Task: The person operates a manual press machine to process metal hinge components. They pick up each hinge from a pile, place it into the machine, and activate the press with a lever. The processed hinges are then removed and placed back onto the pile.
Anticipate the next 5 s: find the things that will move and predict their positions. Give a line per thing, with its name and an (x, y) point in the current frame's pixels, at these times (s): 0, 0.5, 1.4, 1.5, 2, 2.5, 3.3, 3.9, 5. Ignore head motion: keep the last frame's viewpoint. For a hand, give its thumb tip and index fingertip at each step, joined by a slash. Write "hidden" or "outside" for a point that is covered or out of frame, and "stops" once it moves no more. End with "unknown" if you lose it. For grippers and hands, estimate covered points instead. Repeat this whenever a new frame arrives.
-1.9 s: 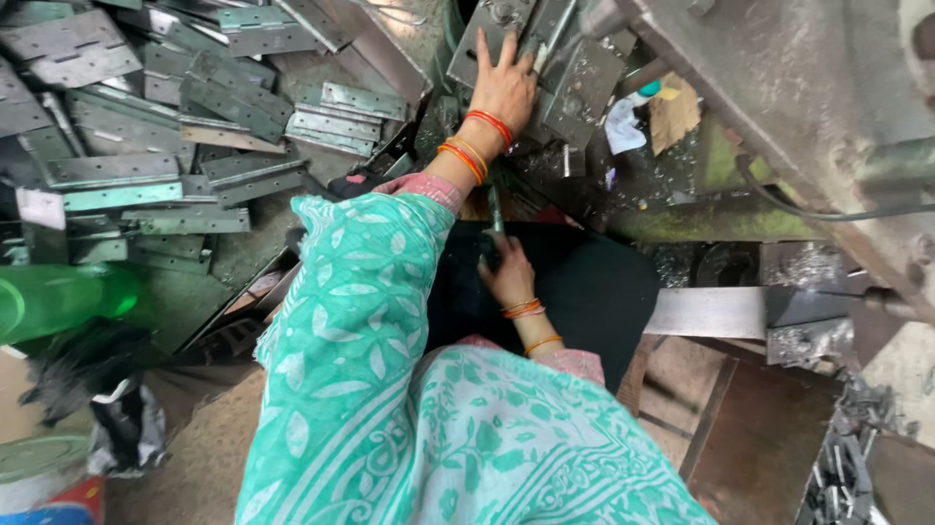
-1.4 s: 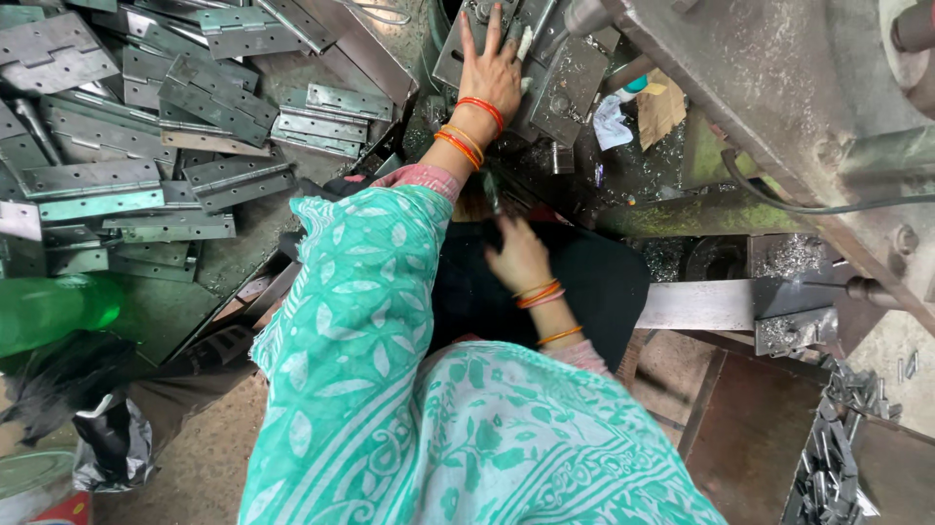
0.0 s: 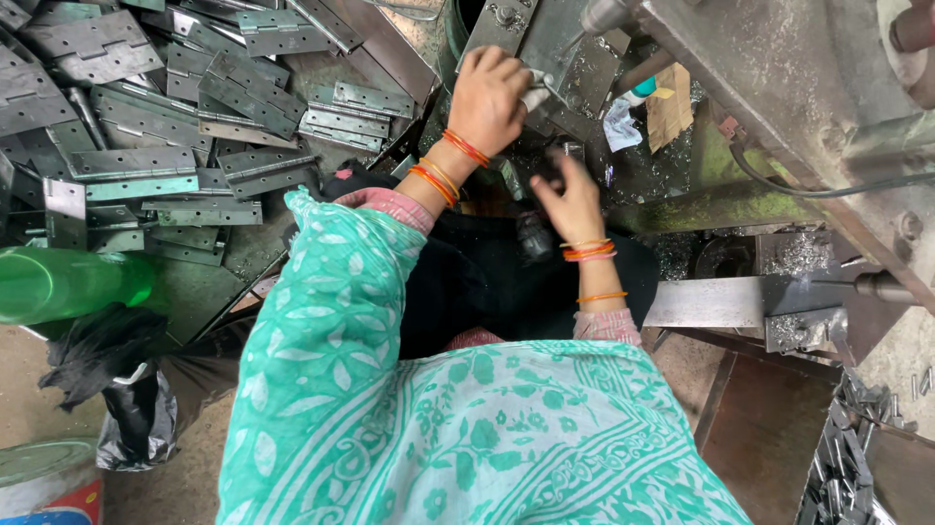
metal press lever with black grip: (517, 193) (517, 193) (502, 207) (508, 196) (500, 209) (502, 210) (511, 193) (501, 212) (511, 169)
steel hinge: (538, 85) (534, 101) (537, 68) (538, 69) (544, 49) (556, 39) (558, 32) (563, 21) (556, 16)
left hand: (519, 101)/(523, 80) (512, 77)/(507, 44) (522, 124)/(515, 98) (523, 120)/(517, 92) (521, 91)/(520, 77) (539, 70)/(542, 54) (543, 67)/(538, 53) (550, 45)/(546, 35) (371, 102)/(387, 69)
right hand: (535, 181)/(551, 151) (558, 144)/(565, 120) (487, 251)/(495, 223) (496, 240)/(513, 210) (485, 255)/(493, 227) (488, 249)/(498, 219) (502, 239)/(514, 210) (483, 255)/(489, 228) (514, 209)/(521, 185)

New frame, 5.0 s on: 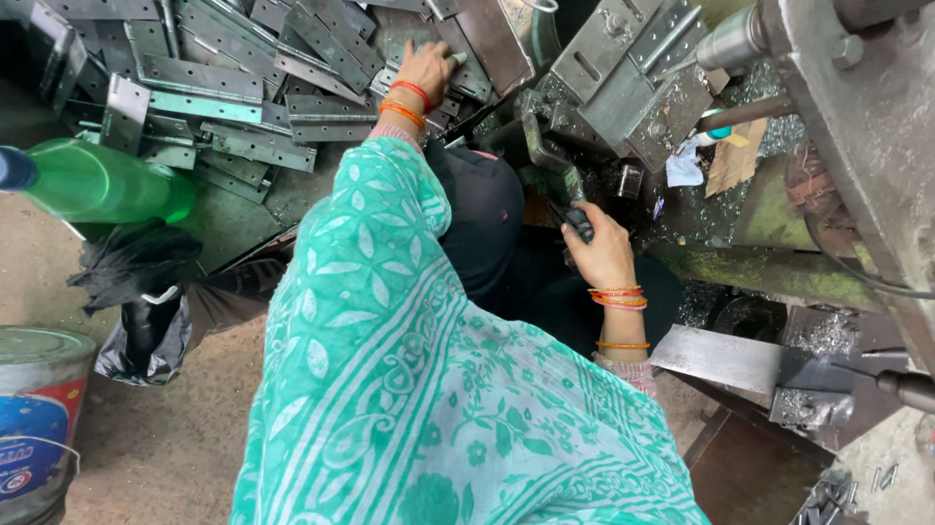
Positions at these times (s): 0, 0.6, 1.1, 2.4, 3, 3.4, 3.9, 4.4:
metal press lever with black grip: (571, 184) (568, 185) (564, 185) (563, 193) (564, 197) (549, 215) (562, 197) (561, 205)
steel hinge: (465, 79) (398, 77) (556, 73) (627, 74) (638, 67) (639, 75) stops
left hand: (445, 78)/(470, 48) (396, 91)/(381, 54) (557, 108)/(550, 74) (603, 117)/(607, 81) (608, 98)/(610, 86) (617, 94)/(622, 81) (607, 102)/(608, 95) (615, 115)/(617, 89)
right hand: (564, 225)/(577, 202) (559, 226)/(569, 205) (549, 225)/(561, 203) (548, 231)/(564, 211) (548, 236)/(566, 212) (527, 254)/(539, 232) (544, 239)/(557, 218) (541, 245)/(562, 216)

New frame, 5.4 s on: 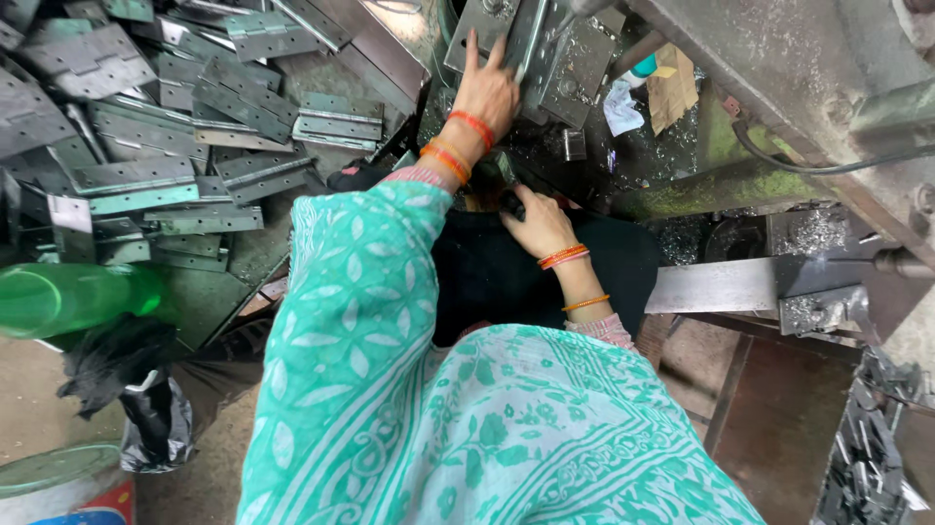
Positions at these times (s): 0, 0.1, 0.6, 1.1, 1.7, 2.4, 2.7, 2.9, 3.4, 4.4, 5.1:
metal press lever with black grip: (507, 175) (506, 173) (509, 172) (515, 179) (515, 179) (502, 197) (500, 197) (503, 192) (505, 191) (509, 183) (510, 179)
steel hinge: (532, 52) (527, 61) (531, 65) (568, 79) (526, 68) (531, 54) (531, 53) (530, 53) (534, 36) (536, 37) (544, 39)
left hand: (516, 93)/(514, 70) (506, 110)/(499, 99) (520, 94)/(518, 80) (542, 48)/(546, 35) (509, 133)/(504, 92) (514, 111)/(517, 76) (518, 105)/(509, 83) (515, 99)/(511, 82) (520, 78)/(517, 68) (525, 72)/(522, 62) (530, 76)/(527, 54)
right hand: (505, 216)/(516, 189) (503, 214)/(513, 185) (506, 204)/(523, 168) (592, 119)/(612, 104) (523, 143)/(523, 111) (491, 244)/(496, 216) (489, 241)/(491, 217) (495, 235)/(500, 207) (496, 236)/(502, 212) (506, 226)/(515, 197) (507, 221)/(513, 197)

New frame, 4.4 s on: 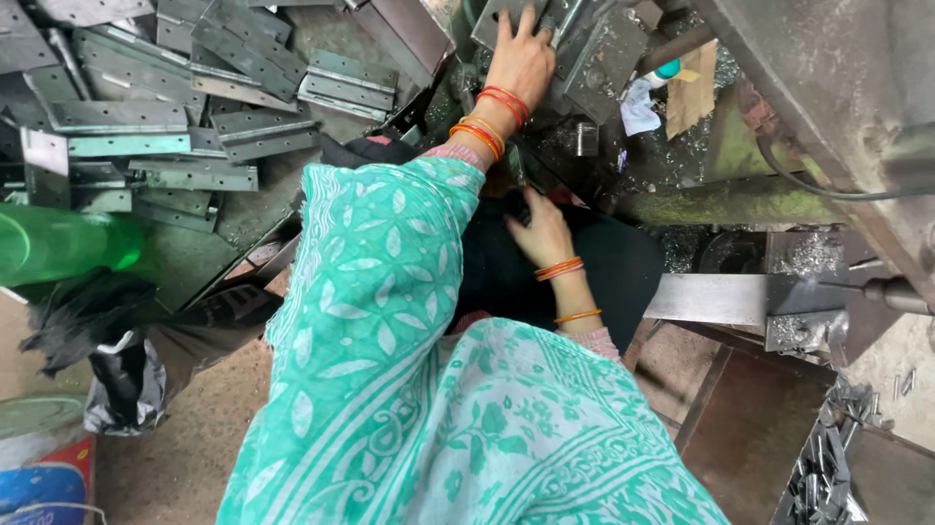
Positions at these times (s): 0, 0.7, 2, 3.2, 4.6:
metal press lever with black grip: (517, 172) (519, 168) (518, 149) (507, 162) (503, 184)
steel hinge: (567, 22) (574, 24) outside outside hidden
steel hinge: (354, 71) (354, 71) (362, 93) (522, 78) (566, 24)
left hand: (548, 58)/(545, 47) (551, 63)/(551, 39) (365, 108)/(379, 74) (507, 126)/(519, 78) (531, 91)/(550, 49)
right hand: (509, 216)/(521, 187) (510, 210)/(519, 187) (519, 195)/(526, 171) (490, 205)/(502, 181) (481, 236)/(491, 208)

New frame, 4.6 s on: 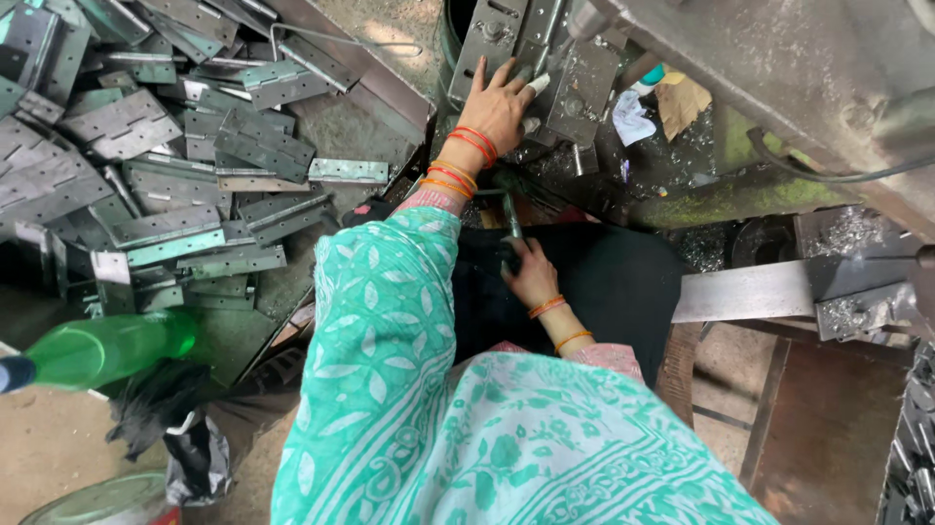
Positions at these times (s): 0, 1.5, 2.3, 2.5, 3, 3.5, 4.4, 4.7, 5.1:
metal press lever with black grip: (511, 216) (515, 217) (518, 213) (521, 196) (519, 194) (527, 201) (520, 198) (515, 219) (522, 201)
steel hinge: (541, 58) (542, 58) (548, 44) (540, 67) (531, 101) (581, 105) (538, 75) (538, 74) (545, 50)
left hand: (522, 124)/(532, 82) (534, 94)/(535, 66) (541, 71)/(534, 59) (533, 100)/(529, 77) (521, 138)/(511, 126) (547, 83)/(539, 73) (527, 130)/(521, 104) (530, 127)/(524, 103) (528, 99)/(531, 76)
right hand: (500, 268)/(505, 240) (507, 263)/(510, 236) (513, 261)/(518, 227) (523, 237)/(530, 207) (518, 230)/(525, 206) (601, 132)/(628, 110) (522, 246)/(534, 212) (506, 269)/(511, 240) (520, 248)/(529, 219)

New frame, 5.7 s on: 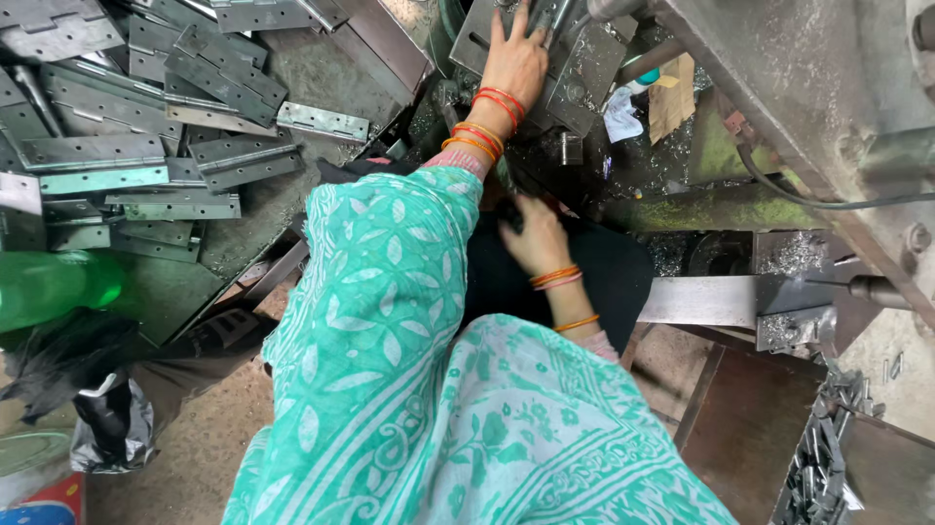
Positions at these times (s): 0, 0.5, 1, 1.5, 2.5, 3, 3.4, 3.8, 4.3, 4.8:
metal press lever with black grip: (505, 178) (505, 181) (493, 205) (500, 165) (502, 165) (499, 163) (497, 166) (499, 172) (496, 190) (503, 171)
steel hinge: (557, 23) (547, 37) (552, 45) outside outside outside outside outside hidden hidden
steel hinge: (323, 121) (323, 121) (323, 121) (320, 119) (208, 73) (271, 114) stops
steel hinge: hidden hidden hidden hidden (335, 117) (329, 95) (426, 26) (516, 69) (538, 47) (537, 41)
left hand: (541, 54)/(544, 34) (539, 83)/(535, 42) (545, 65)/(543, 50) (344, 110)/(355, 96) (324, 127)/(343, 90) (305, 96)/(310, 59) (439, 43)/outside (513, 134)/(523, 78) (522, 113)/(534, 73) (514, 89)/(509, 76)
right hand: (502, 227)/(514, 199) (501, 229)/(513, 198) (476, 249)/(483, 220) (503, 211)/(509, 187) (502, 215)/(507, 190) (497, 213)/(503, 188) (492, 212)/(498, 189) (489, 216)/(496, 189) (483, 238)/(495, 210) (499, 216)/(507, 191)

